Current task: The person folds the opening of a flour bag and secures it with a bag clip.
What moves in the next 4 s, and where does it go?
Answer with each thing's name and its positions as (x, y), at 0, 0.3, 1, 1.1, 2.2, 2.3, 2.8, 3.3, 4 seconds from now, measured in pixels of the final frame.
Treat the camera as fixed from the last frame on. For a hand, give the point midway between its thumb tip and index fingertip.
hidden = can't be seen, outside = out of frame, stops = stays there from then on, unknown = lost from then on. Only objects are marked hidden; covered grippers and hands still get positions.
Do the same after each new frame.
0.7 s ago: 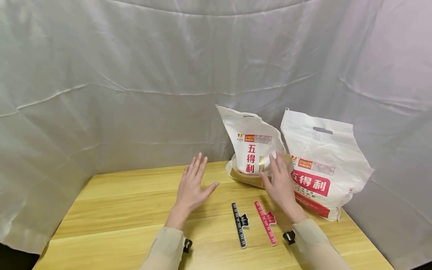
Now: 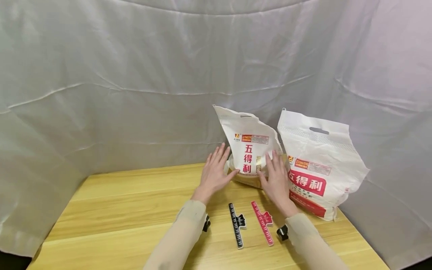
white and gold flour bag: (250, 151) (250, 151) (250, 151) (250, 151) (243, 151) (241, 151) (229, 151) (209, 151) (180, 151)
left hand: (235, 158) (237, 158) (237, 159) (237, 159) (231, 162) (229, 162) (218, 163) (200, 165) (172, 167)
right hand: (264, 162) (263, 162) (261, 164) (261, 164) (259, 167) (258, 166) (246, 166) (227, 164) (200, 162)

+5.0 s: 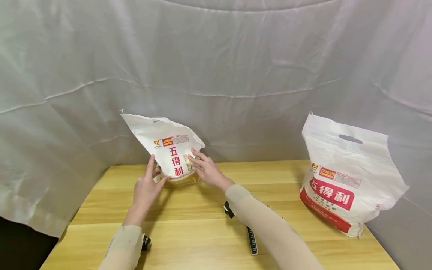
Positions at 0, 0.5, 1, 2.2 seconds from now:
left hand: (162, 167) (163, 168) (164, 162) (168, 125)
right hand: (192, 162) (192, 162) (195, 163) (202, 142)

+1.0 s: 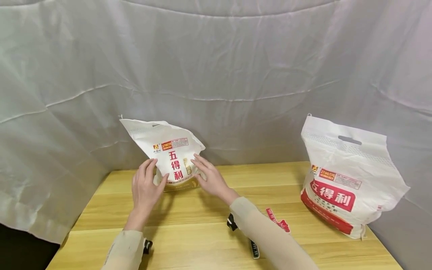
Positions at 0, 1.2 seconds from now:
left hand: (163, 167) (167, 129)
right hand: (194, 167) (201, 146)

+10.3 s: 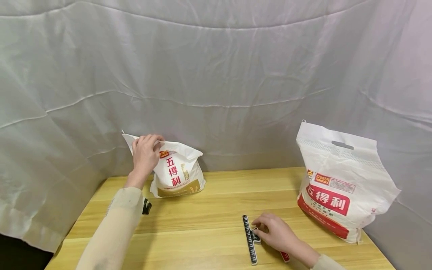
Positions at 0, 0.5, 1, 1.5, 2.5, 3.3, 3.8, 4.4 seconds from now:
black bag clip: (251, 238) (251, 239) (251, 238) (250, 234) (244, 212) (237, 185) (232, 172) (223, 160)
right hand: (253, 228) (255, 231) (255, 230) (253, 226) (248, 206) (243, 181) (238, 168) (229, 156)

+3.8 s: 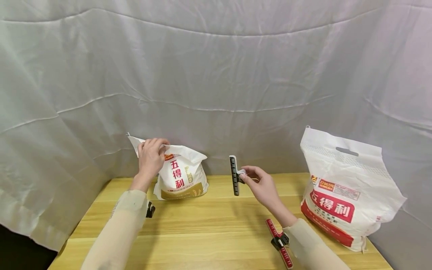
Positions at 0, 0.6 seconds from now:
black bag clip: (236, 175) (227, 164)
right hand: (242, 172) (233, 160)

